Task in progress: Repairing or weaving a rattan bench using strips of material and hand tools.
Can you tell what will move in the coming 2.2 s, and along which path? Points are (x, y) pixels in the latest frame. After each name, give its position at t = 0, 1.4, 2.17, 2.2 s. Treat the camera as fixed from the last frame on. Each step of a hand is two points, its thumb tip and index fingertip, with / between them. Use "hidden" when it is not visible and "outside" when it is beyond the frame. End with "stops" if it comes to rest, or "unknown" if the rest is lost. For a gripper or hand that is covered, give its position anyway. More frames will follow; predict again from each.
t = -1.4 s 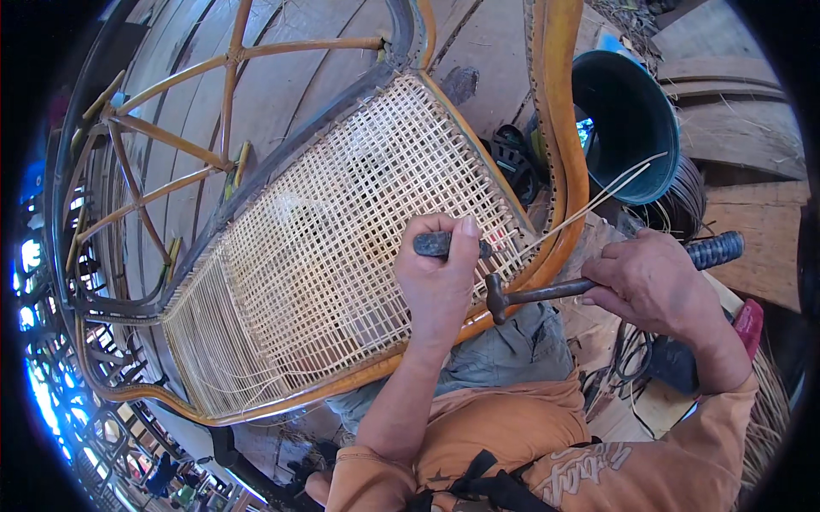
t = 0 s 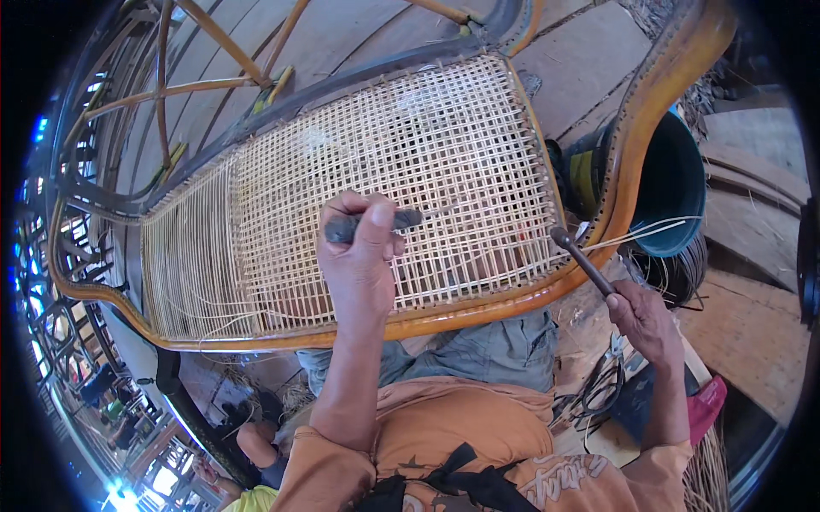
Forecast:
hammer with dark wrapped handle: (606, 289) (540, 304) (580, 362) (579, 364)
small knife with dark wrapped handle: (391, 221) (405, 226) (456, 322) (456, 330)
left hand: (365, 205)/(358, 203) (428, 200)/(415, 216) (468, 345)/(442, 323) (469, 354)/(444, 333)
right hand: (608, 299)/(612, 300) (536, 318)/(535, 295) (574, 375)/(578, 378) (571, 375)/(576, 378)

